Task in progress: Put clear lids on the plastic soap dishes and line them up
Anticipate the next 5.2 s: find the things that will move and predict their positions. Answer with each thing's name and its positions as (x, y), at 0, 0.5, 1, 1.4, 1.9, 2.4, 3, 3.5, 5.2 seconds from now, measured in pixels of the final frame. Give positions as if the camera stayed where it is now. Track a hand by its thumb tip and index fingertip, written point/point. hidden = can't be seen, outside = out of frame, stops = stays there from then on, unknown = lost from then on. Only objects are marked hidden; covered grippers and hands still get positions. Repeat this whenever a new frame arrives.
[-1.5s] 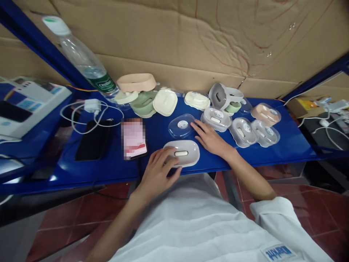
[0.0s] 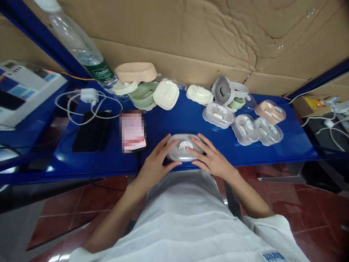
grey soap dish tray: (184, 149) (183, 149) (186, 150) (187, 151) (195, 142) (178, 120) (179, 119) (182, 116) hidden
clear plastic lid: (184, 146) (184, 146) (186, 148) (187, 148) (194, 140) (177, 117) (179, 116) (181, 113) hidden
cream soap dish base: (166, 95) (166, 95) (166, 95) (166, 95) (166, 95) (166, 95) (166, 95) (166, 95) (175, 116)
left hand: (180, 161)/(177, 141) (181, 161)/(177, 139) (181, 163)/(178, 140) (181, 162)/(178, 140) (176, 158)/(174, 137) (178, 158)/(181, 147) (177, 161)/(182, 152) (148, 95)/(155, 94) (137, 97)/(132, 86)
right hand: (193, 163)/(185, 150) (191, 163)/(184, 146) (192, 164)/(189, 142) (193, 164)/(192, 140) (198, 158)/(203, 134) (181, 131)/(180, 111) (183, 129)/(184, 111) (183, 125)/(188, 107) (181, 110)/(180, 99)

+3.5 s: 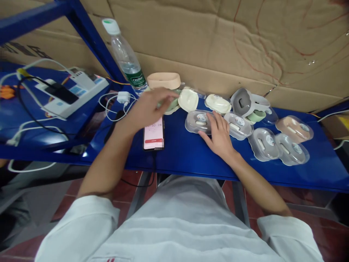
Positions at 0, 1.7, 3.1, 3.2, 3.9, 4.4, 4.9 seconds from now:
cream soap dish base: (188, 100) (195, 123) (205, 143) (205, 142) (218, 149) (206, 151) (205, 151)
cream soap dish base: hidden (156, 94) (170, 95) (173, 95) (192, 156) (202, 153) (203, 153)
left hand: (174, 102)/(179, 101) (161, 102)/(159, 92) (166, 109)/(165, 104) (167, 109)/(165, 103) (171, 168)/(180, 168) (187, 166)/(193, 162) (193, 165)/(197, 152)
right hand: (199, 132)/(206, 115) (202, 118)/(202, 108) (211, 159)/(211, 152) (212, 158)/(210, 152) (226, 164)/(225, 159) (213, 165)/(211, 149) (215, 164)/(212, 153)

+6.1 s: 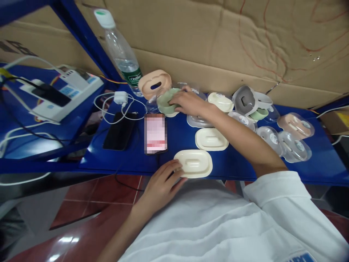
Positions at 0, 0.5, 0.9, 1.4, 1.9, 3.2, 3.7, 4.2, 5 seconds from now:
cream soap dish base: (212, 139) (212, 139) (212, 139) (212, 139) (220, 137) stops
cream soap dish base: (193, 164) (206, 162) hidden hidden hidden hidden hidden hidden hidden
green soap dish tray: (169, 101) (199, 129) (211, 157) (210, 160) (206, 159) (203, 155) (202, 155) (204, 155) (206, 157)
clear plastic lid: (190, 90) (190, 90) (190, 90) (190, 90) (190, 90) (190, 90) (189, 96) (186, 95) (206, 154)
left hand: (183, 178)/(184, 174) (197, 174)/(199, 168) (196, 173)/(202, 156) (198, 174)/(202, 159) (195, 171)/(198, 156) (194, 168)/(195, 161) (194, 167)/(194, 160) (195, 168)/(195, 160) (197, 169)/(198, 150)
right hand: (175, 109)/(171, 105) (206, 144)/(197, 137) (204, 175)/(194, 167) (220, 172)/(215, 156) (226, 151)/(223, 142) (199, 107)/(194, 94) (190, 95)/(190, 93) (188, 95)/(188, 85) (214, 172)/(217, 156)

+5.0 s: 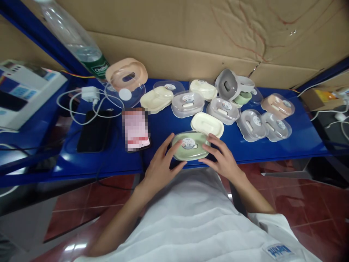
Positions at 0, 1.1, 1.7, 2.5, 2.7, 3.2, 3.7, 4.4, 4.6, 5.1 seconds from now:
cream soap dish base: (207, 124) (213, 139) (198, 150) (182, 146) hidden hidden hidden hidden hidden hidden
green soap dish tray: (190, 147) (179, 126) (173, 119) stops
clear plastic lid: (190, 144) (179, 123) (173, 116) stops
grey soap dish tray: (227, 85) (227, 85) (227, 84) (205, 145) (194, 140) (192, 142) (191, 144) (192, 149) (192, 148) (227, 125)
clear plastic lid: (256, 96) (256, 96) (256, 96) (256, 96) (256, 96) hidden hidden (192, 146) (192, 145) (229, 122)
left hand: (184, 161)/(182, 141) (180, 138)/(172, 119) (186, 164)/(188, 161) (184, 157)/(179, 136) (185, 156)/(184, 136) (187, 156)/(186, 146) (186, 157)/(184, 144) (186, 161)/(180, 135) (186, 160)/(181, 135) (183, 157)/(179, 135)
right hand: (202, 161)/(201, 145) (220, 153)/(214, 148) (227, 93)/(233, 83) (219, 155)/(215, 145) (209, 152)/(199, 144) (242, 107)/(236, 102) unknown

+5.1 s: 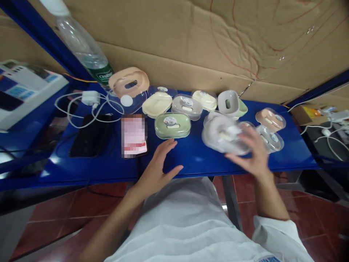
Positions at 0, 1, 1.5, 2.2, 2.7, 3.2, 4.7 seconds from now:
grey soap dish tray: (225, 136) (252, 105) stops
clear plastic lid: (226, 133) (253, 103) stops
green soap dish tray: (242, 108) (242, 108) (242, 111) (188, 152) (187, 152) (182, 154) (191, 153)
grey soap dish tray: (228, 103) (228, 103) (228, 103) (228, 103) (228, 103) (228, 103) (216, 98)
left hand: (180, 165)/(178, 143) (182, 165)/(185, 156) (182, 165)/(185, 158) (180, 166)/(184, 155) (182, 166)/(187, 160) (174, 171)/(175, 166) (184, 167)/(193, 161)
right hand: (228, 151)/(238, 132) (244, 113)/(251, 99) (240, 113)/(239, 105) (206, 169)/(196, 162) (236, 116)/(234, 114) (232, 112)/(233, 111) (216, 114)/(210, 107)

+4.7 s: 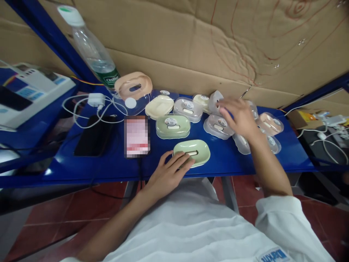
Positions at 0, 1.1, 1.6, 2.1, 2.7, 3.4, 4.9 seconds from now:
green soap dish tray: (192, 154) (190, 153) (190, 154) (190, 154) (190, 150) (230, 124) (281, 121)
clear plastic lid: (202, 101) (202, 101) (208, 100) (213, 99) (190, 148) (233, 121) (282, 119)
grey soap dish tray: (216, 103) (231, 107) stops
left hand: (185, 168)/(194, 162) (186, 167)/(193, 162) (185, 168)/(191, 165) (184, 167)/(189, 162) (182, 162)/(182, 146) (182, 163)/(186, 153) (185, 166)/(188, 163)
right hand: (216, 117)/(210, 111) (206, 156)/(196, 148) unknown

